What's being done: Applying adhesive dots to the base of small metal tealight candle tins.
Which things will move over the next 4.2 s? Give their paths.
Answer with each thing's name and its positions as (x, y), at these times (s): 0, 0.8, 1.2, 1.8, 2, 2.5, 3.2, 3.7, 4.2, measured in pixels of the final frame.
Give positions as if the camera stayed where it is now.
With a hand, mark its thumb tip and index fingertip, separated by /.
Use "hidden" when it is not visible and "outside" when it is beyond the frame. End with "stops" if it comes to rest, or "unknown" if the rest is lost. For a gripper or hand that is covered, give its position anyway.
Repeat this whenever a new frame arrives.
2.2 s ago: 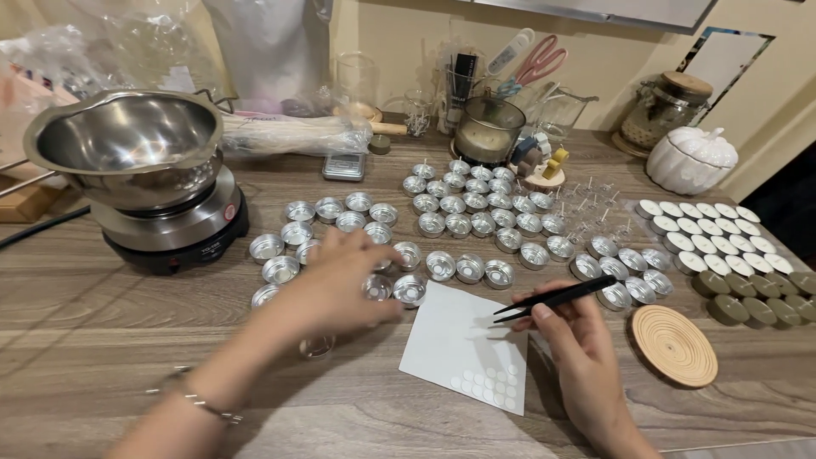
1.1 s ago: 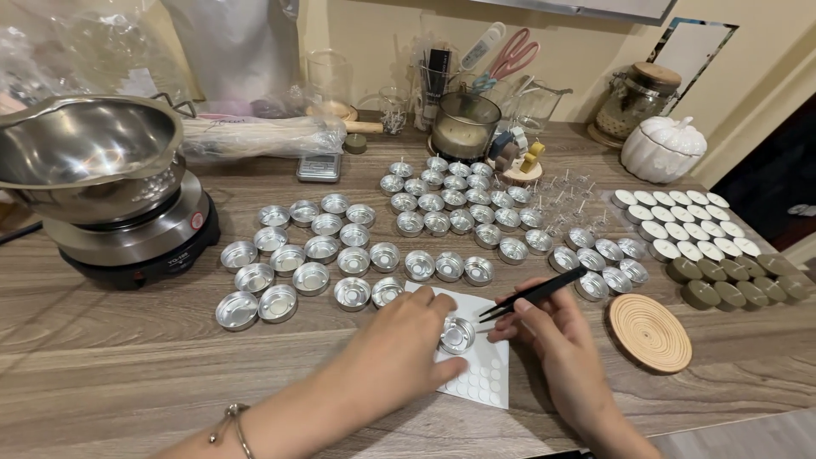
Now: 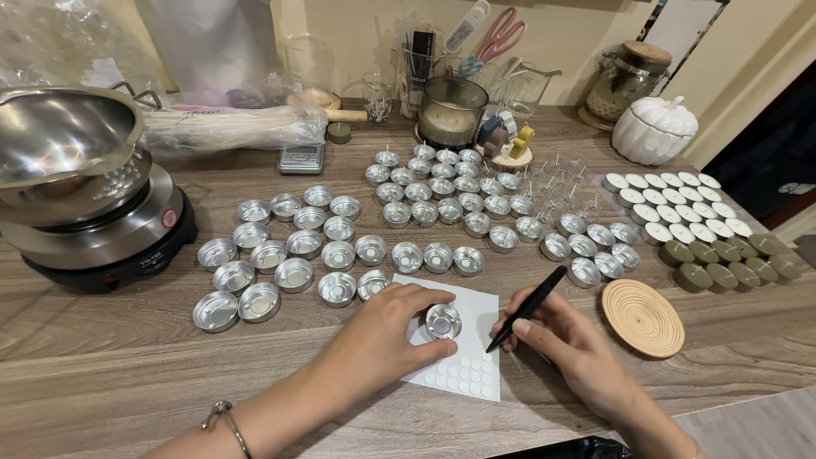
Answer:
black tweezers: (529, 306) (489, 280) (489, 286) (535, 278) (511, 283) (502, 293) (486, 310) (478, 318) (485, 305)
metal tealight tin: (441, 321) (436, 322) (436, 320) (382, 253) (404, 303) (397, 304) stops
metal tealight tin: (293, 274) (293, 274) (293, 274) (293, 274) (293, 274) (293, 281) (429, 344) (423, 340) (423, 333)
left hand: (451, 351)/(448, 300) (450, 350)/(440, 291) (448, 348)/(438, 291) (399, 263)/(391, 226) (415, 325)/(415, 278) (293, 288)/(284, 269) (407, 368)/(411, 354) (427, 372)/(429, 321) (428, 364)/(424, 309)
right hand: (520, 326)/(508, 310) (476, 297)/(472, 285) (474, 306)/(469, 289) (518, 290)/(515, 275) (501, 300)/(496, 282) (489, 310)/(481, 296) (481, 328)/(471, 313) (472, 334)/(459, 323) (476, 321)/(465, 312)

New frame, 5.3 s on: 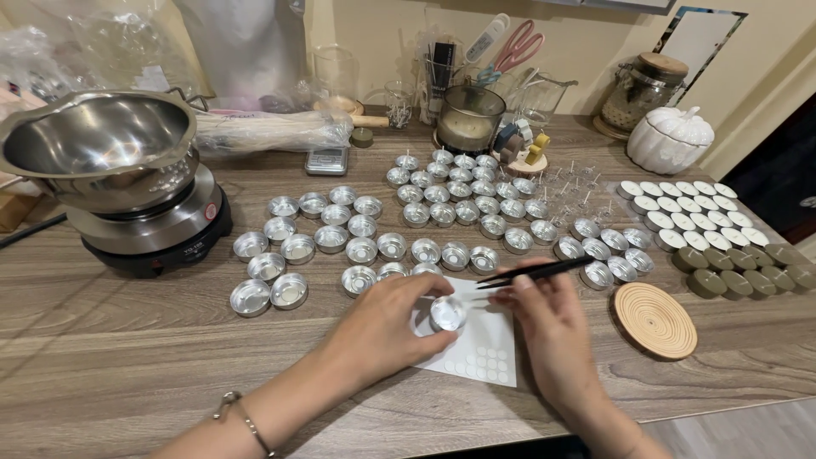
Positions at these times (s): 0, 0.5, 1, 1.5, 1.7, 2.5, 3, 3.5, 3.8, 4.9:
black tweezers: (538, 270) (537, 278) (532, 277) (531, 279) (530, 278) (530, 279) (524, 278) (536, 283) (528, 298) (498, 272)
metal tealight tin: (447, 314) (467, 282) stops
metal tealight tin: (289, 291) (289, 291) (327, 290) (427, 309) (436, 313) (435, 310) (438, 311) (451, 319) (448, 318) (442, 315)
left hand: (454, 341)/(446, 295) (448, 294)/(425, 253) (349, 304)/(340, 288) (430, 342)/(427, 293) (427, 341)/(430, 288) (434, 337)/(427, 325) (443, 338)/(433, 318) (459, 345)/(449, 328) (461, 346)/(448, 305) (459, 350)/(448, 288)
right hand: (511, 288)/(506, 275) (530, 283)/(522, 276) (524, 282)/(517, 276) (524, 284)/(517, 276) (523, 285)/(516, 277) (523, 285)/(516, 275) (517, 285)/(508, 278) (533, 291)/(521, 284) (523, 312)/(512, 299) (489, 289)/(484, 279)

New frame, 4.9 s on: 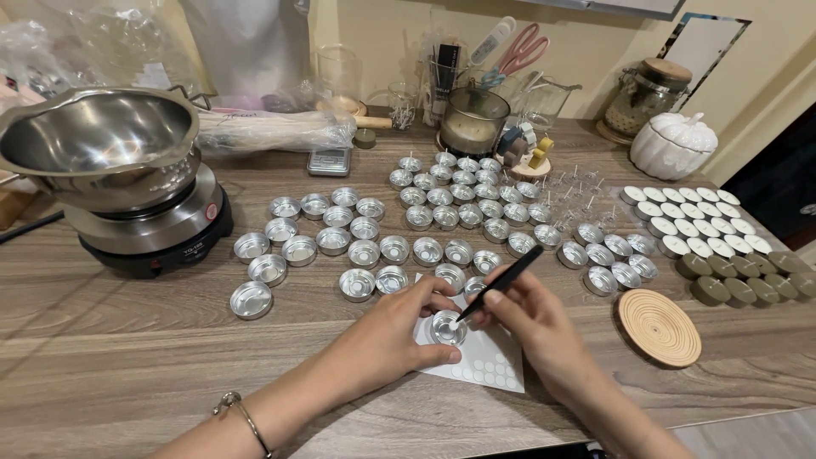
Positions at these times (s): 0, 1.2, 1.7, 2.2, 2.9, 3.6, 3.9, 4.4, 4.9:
black tweezers: (502, 280) (533, 283) (525, 290) (515, 294) (492, 311) (486, 311) (502, 294) (505, 276) (494, 285)
metal tealight tin: (447, 329) (416, 309) (393, 261) stops
metal tealight tin: (333, 241) (333, 241) (333, 241) (384, 244) (418, 291) (442, 308) (446, 306) (442, 309) (442, 318)
left hand: (463, 361)/(451, 296) (430, 342)/(424, 274) (331, 242)/(329, 220) (379, 269)/(374, 254) (411, 316)/(410, 301) (433, 337)/(428, 286) (432, 333)/(426, 286) (452, 335)/(428, 296) (446, 341)/(437, 300)
right hand: (493, 298)/(487, 287) (518, 299)/(511, 284) (507, 311)/(502, 290) (505, 311)/(499, 293) (484, 331)/(472, 314) (476, 330)/(465, 316) (496, 308)/(485, 300) (493, 289)/(485, 279) (481, 301)/(478, 291)

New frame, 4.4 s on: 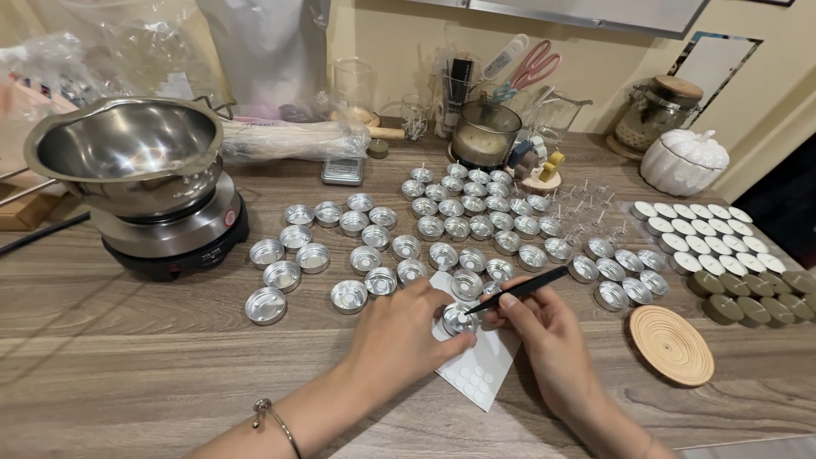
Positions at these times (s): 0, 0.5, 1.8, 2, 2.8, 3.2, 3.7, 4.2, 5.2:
black tweezers: (520, 288) (509, 297) (532, 298) (535, 297) (501, 313) (494, 316) (505, 295) (497, 298) (560, 291)
metal tealight tin: (459, 319) (459, 328) (445, 290) stops
metal tealight tin: (265, 306) (265, 306) (279, 274) (282, 270) (442, 323) (443, 326) (447, 332) (448, 332) (454, 328)
left hand: (467, 345)/(443, 306) (462, 351)/(452, 310) (339, 315)/(345, 265) (295, 308)/(282, 265) (444, 347)/(447, 304) (443, 351)/(442, 308) (446, 356)/(447, 314) (447, 357)/(449, 315) (452, 353)/(452, 308)
right hand: (508, 301)/(500, 290) (496, 313)/(492, 302) (510, 314)/(508, 297) (514, 314)/(511, 295) (492, 330)/(484, 317) (483, 334)/(474, 322) (497, 307)/(489, 299) (482, 315)/(479, 300) (537, 300)/(538, 284)

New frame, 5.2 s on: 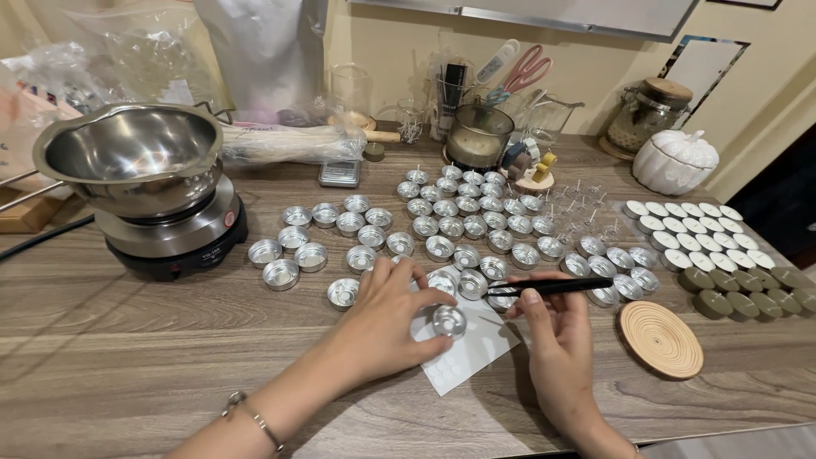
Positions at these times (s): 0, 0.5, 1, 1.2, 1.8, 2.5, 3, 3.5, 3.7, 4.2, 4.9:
black tweezers: (551, 286) (477, 311) (463, 310) (463, 311) (522, 294) (516, 294) (473, 306) (462, 309) (464, 309) (452, 296) (457, 294)
metal tealight tin: (447, 323) (451, 305) stops
metal tealight tin: (343, 292) (342, 285) (341, 278) (348, 277) (365, 304) (413, 295) stops
metal tealight tin: (371, 236) (371, 236) (371, 236) (371, 236) (371, 236) (374, 233) (401, 304) (402, 319) (400, 321) (395, 321) (391, 322)
left hand: (446, 348)/(446, 305) (397, 313)/(398, 298) (351, 313)/(334, 293) (354, 310)/(331, 296) (368, 320)/(372, 312) (377, 242)/(369, 237) (391, 327)/(391, 311) (396, 342)/(390, 325) (394, 344)/(388, 327) (393, 347)/(389, 299) (390, 346)/(389, 299)
right hand: (529, 295)/(530, 279) (467, 326)/(461, 310) (450, 327)/(446, 313) (448, 328)/(447, 312) (502, 306)/(505, 285) (500, 306)/(502, 285) (460, 325)/(456, 311) (451, 324)/(448, 313) (455, 323)/(450, 312) (438, 310)/(436, 298) (440, 314)/(439, 299)

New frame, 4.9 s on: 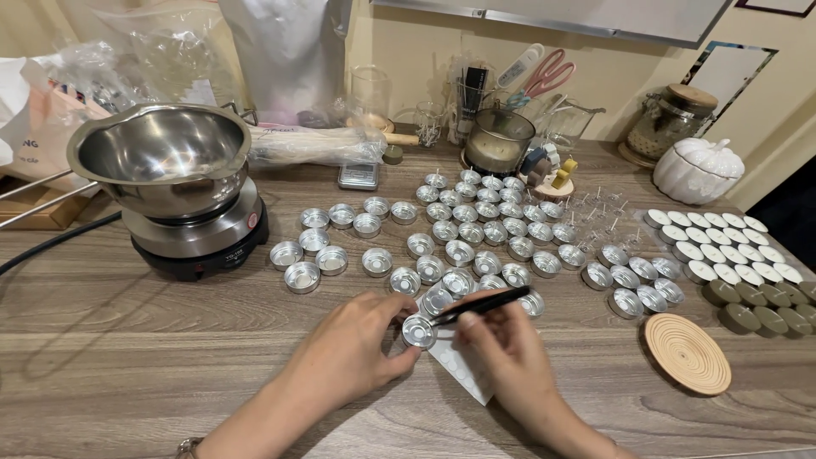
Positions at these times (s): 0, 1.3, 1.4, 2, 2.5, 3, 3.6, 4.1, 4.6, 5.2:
black tweezers: (482, 303) (497, 321) (493, 325) (499, 313) (477, 312) (482, 315) (507, 308) (493, 322) (489, 323) (490, 310)
metal tealight tin: (418, 331) (402, 296) stops
metal tealight tin: (331, 260) (427, 344) (425, 347) (422, 346) (420, 343) (417, 338) (400, 301) stops
metal tealight tin: (302, 277) (302, 277) (302, 277) (302, 277) (302, 277) (302, 277) (305, 276) (429, 339) stops
left hand: (414, 355)/(413, 306) (411, 364)/(414, 346) (415, 367)/(413, 345) (427, 373)/(416, 324) (426, 373)/(414, 322) (421, 366)/(412, 320) (315, 293)/(297, 271) (421, 361)/(418, 347) (433, 369)/(425, 312) (428, 369)/(422, 323)
right hand: (465, 324)/(463, 308) (485, 337)/(479, 325) (483, 338)/(477, 328) (487, 325)/(480, 317) (464, 325)/(462, 313) (458, 335)/(458, 320) (492, 317)/(490, 305) (482, 336)/(476, 324) (476, 339)/(470, 328) (479, 322)/(472, 319)

